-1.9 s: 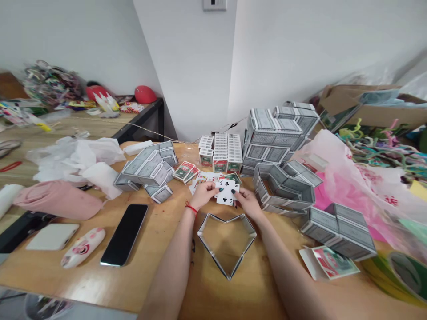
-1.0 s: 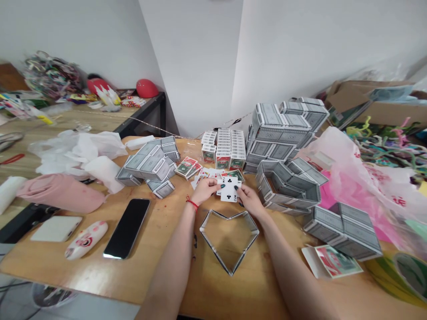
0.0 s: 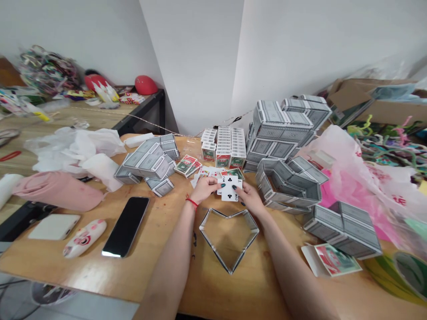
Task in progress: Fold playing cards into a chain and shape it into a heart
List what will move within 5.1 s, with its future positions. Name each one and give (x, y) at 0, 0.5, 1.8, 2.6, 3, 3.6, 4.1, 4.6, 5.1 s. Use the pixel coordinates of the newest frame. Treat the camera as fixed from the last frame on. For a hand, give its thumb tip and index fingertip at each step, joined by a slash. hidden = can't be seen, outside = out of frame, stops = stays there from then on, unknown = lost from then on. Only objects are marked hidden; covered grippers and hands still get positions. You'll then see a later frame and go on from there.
left hand: (224, 186)/(216, 191) (226, 187)/(217, 192) (226, 189)/(227, 190) (231, 188)/(226, 191) (230, 188)/(225, 192) (230, 187)/(224, 191) (227, 185)/(227, 187) (228, 185)/(225, 189) (228, 184)/(224, 189)

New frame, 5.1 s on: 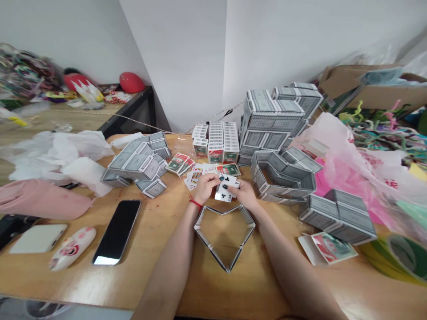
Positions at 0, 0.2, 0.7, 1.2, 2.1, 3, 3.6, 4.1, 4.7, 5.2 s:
left hand: (221, 181)/(218, 186) (224, 180)/(223, 185) (225, 182)/(223, 185) (224, 181)/(221, 186) (226, 181)/(221, 190) (224, 181)/(218, 189) (223, 179)/(217, 187) (224, 183)/(226, 183) (220, 186)/(226, 183) (223, 187)/(226, 178)
right hand: (226, 189)/(226, 185) (228, 186)/(228, 183) (231, 182)/(231, 178) (231, 181)/(231, 178) (232, 182)/(230, 180) (231, 187)/(227, 185) (230, 184)/(232, 185) (234, 181)/(232, 183) (235, 181)/(232, 183) (235, 179)/(233, 179)

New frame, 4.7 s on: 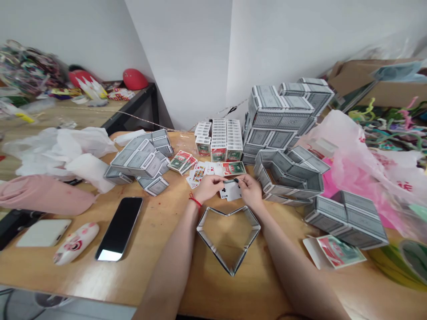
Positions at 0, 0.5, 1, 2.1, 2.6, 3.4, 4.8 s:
overlapping club playing cards: (231, 190) (230, 186) (230, 185) (229, 186) (229, 189) (228, 188) (229, 179)
left hand: (223, 185)/(229, 182) (225, 186)/(229, 177) (227, 189)/(228, 173) (225, 181)/(225, 176) (227, 182)/(226, 183) stops

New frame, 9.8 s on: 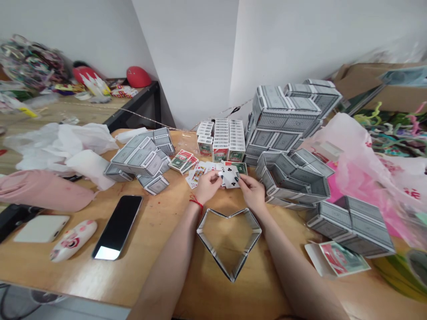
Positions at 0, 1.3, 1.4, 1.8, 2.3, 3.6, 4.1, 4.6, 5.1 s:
right hand: (239, 181)/(236, 175) (235, 184)/(232, 181) (235, 185)/(231, 182) (235, 186)/(231, 184) (235, 184)/(232, 186) (238, 184)/(232, 177) (237, 183)/(231, 177) (232, 187)/(226, 181) (238, 182)/(238, 190)

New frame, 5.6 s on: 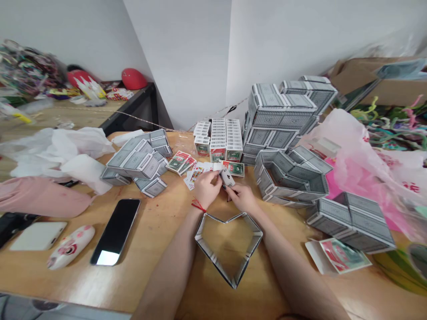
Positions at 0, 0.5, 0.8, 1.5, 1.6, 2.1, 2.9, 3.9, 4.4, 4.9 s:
left hand: (219, 178)/(222, 173) (222, 180)/(226, 179) (221, 179)/(222, 180) (221, 178)/(222, 177) (221, 179)/(222, 178) (223, 179)/(223, 180) (224, 179)/(225, 180) (223, 176)/(220, 185) (222, 176)/(219, 187) (229, 178)/(228, 182)
right hand: (227, 189)/(229, 201) (237, 181)/(234, 186) (235, 182)/(234, 188) (232, 183)/(232, 190) (232, 183)/(232, 189) (233, 181)/(232, 190) (232, 184)/(235, 193) (230, 185)/(233, 192) (230, 184)/(231, 193) (237, 178)/(236, 186)

